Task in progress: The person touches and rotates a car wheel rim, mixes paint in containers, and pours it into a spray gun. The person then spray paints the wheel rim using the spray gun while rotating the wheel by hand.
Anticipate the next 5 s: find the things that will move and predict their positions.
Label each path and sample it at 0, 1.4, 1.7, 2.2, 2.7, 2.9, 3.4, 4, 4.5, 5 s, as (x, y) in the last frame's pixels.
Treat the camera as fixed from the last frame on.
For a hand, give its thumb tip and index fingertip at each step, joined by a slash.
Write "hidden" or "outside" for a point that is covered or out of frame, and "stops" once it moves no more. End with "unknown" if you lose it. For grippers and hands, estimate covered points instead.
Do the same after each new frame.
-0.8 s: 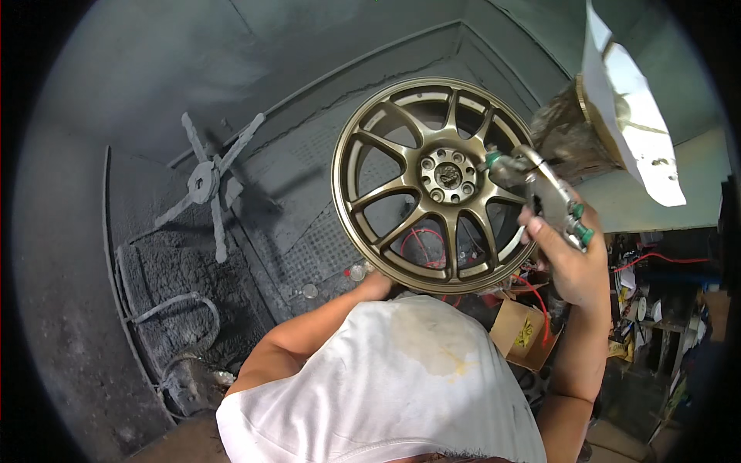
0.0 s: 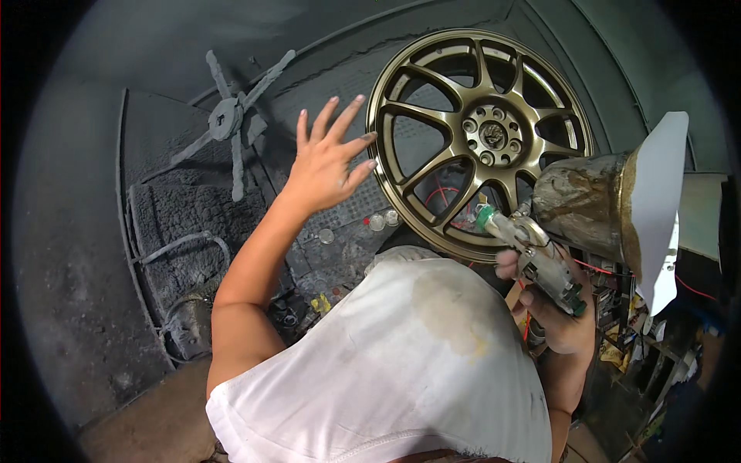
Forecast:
bronze car wheel rim: (486, 139) (489, 141) (490, 137) (487, 140) (487, 138) (488, 137) (487, 136) (486, 138) (475, 128) (475, 118)
spray gun with paper-covered paint cup: (536, 249) (597, 240) (606, 208) (618, 160) (606, 148) (602, 152) (636, 149) (627, 162) (680, 222) (651, 319)
left hand: (370, 162)/(371, 137) (387, 264)/(389, 270) (382, 210)/(385, 209) (383, 170)/(392, 167) (393, 184)/(398, 178) (397, 188)/(403, 182) (413, 205)/(418, 202) (383, 139)/(389, 142) (377, 109)/(382, 110) (475, 284)/(482, 282)
right hand: (520, 296)/(527, 235) (592, 295)/(584, 229) (599, 260)/(603, 210) (609, 198)/(611, 178) (592, 184)/(594, 160) (594, 194)/(596, 162) (623, 174)/(622, 155) (613, 203)/(614, 156) (667, 235)/(669, 226) (637, 339)/(647, 315)

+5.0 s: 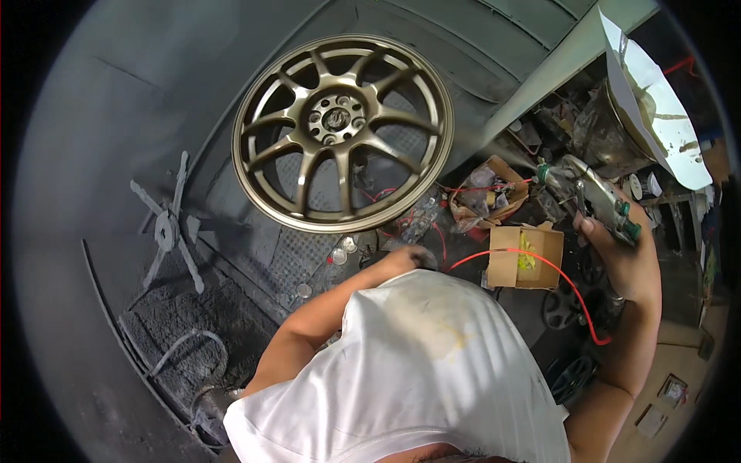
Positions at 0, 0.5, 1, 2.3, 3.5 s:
bronze car wheel rim: (339, 127) (346, 122) (352, 125) (317, 126) (317, 130)
spray gun with paper-covered paint cup: (588, 192) (527, 269) (406, 142) (570, 228) (577, 268)
left hand: (423, 266)/(430, 260) (393, 235)/(394, 227) (354, 229)/(351, 222) (284, 237)/(302, 240) (254, 198)/(272, 191)
right hand: (584, 224)/(581, 191) (527, 307)/(521, 252) (401, 200)/(402, 162) (562, 245)/(554, 219) (571, 283)/(566, 270)

